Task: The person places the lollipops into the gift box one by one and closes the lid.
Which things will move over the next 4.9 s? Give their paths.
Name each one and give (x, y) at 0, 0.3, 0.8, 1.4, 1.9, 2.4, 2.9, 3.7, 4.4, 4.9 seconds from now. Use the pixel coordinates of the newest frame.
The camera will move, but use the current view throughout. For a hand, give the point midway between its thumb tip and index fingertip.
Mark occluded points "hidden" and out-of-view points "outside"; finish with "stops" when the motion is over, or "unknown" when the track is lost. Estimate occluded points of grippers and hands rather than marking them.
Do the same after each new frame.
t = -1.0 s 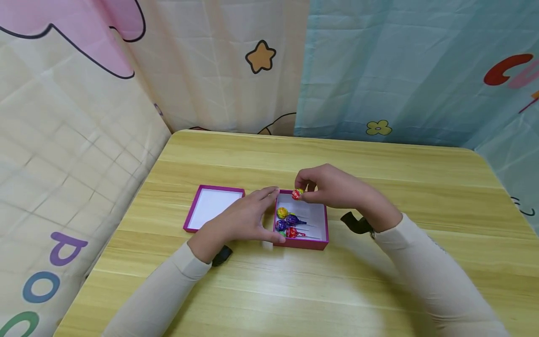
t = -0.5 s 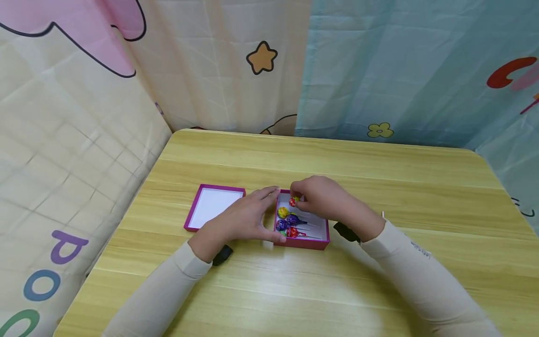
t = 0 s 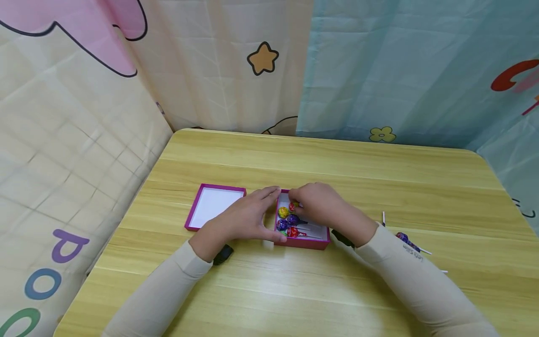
right hand: (291, 210) (291, 211) (290, 209) (294, 208) (292, 209) (292, 210) (291, 209) (292, 211) (307, 202) (349, 202)

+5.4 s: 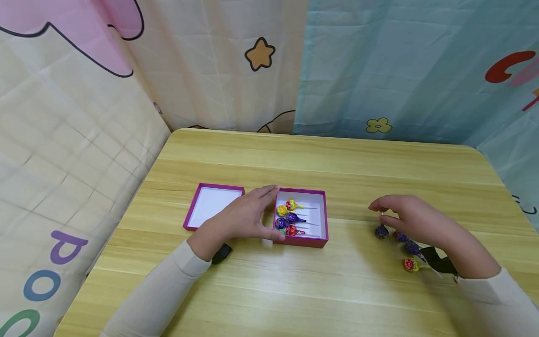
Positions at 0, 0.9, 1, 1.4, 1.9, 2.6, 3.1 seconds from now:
purple lollipop: (382, 231) (382, 231) (382, 231) (382, 229) (384, 227) (373, 217) hidden
right hand: (373, 216) (380, 232) (380, 232) (379, 233) (378, 233) (369, 222) unknown

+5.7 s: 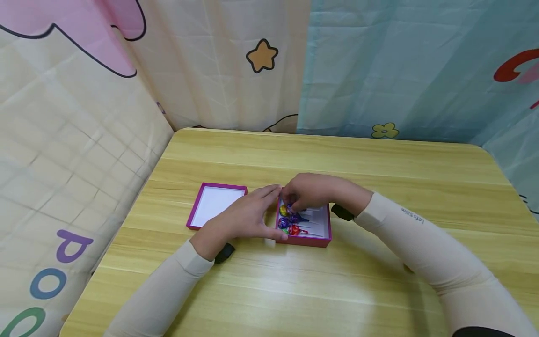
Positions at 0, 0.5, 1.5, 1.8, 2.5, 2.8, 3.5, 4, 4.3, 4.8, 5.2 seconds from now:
right hand: (287, 211) (288, 209) (291, 207) (293, 204) (292, 208) (289, 211) (288, 212) (301, 209) (320, 208) (358, 212) (383, 222)

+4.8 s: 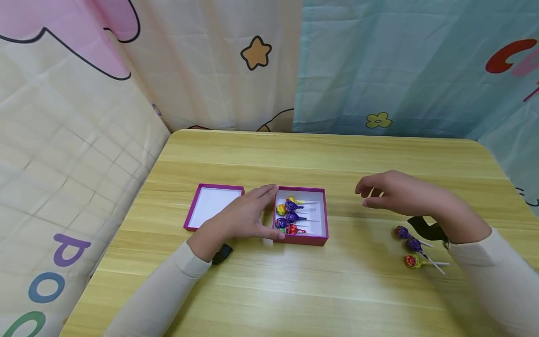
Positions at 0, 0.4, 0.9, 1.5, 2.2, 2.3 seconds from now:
purple and pink lollipop: (402, 232) (402, 232) (402, 232) (401, 232) (389, 215) hidden
right hand: (358, 202) (383, 211) (398, 226) (400, 233) (389, 216) unknown

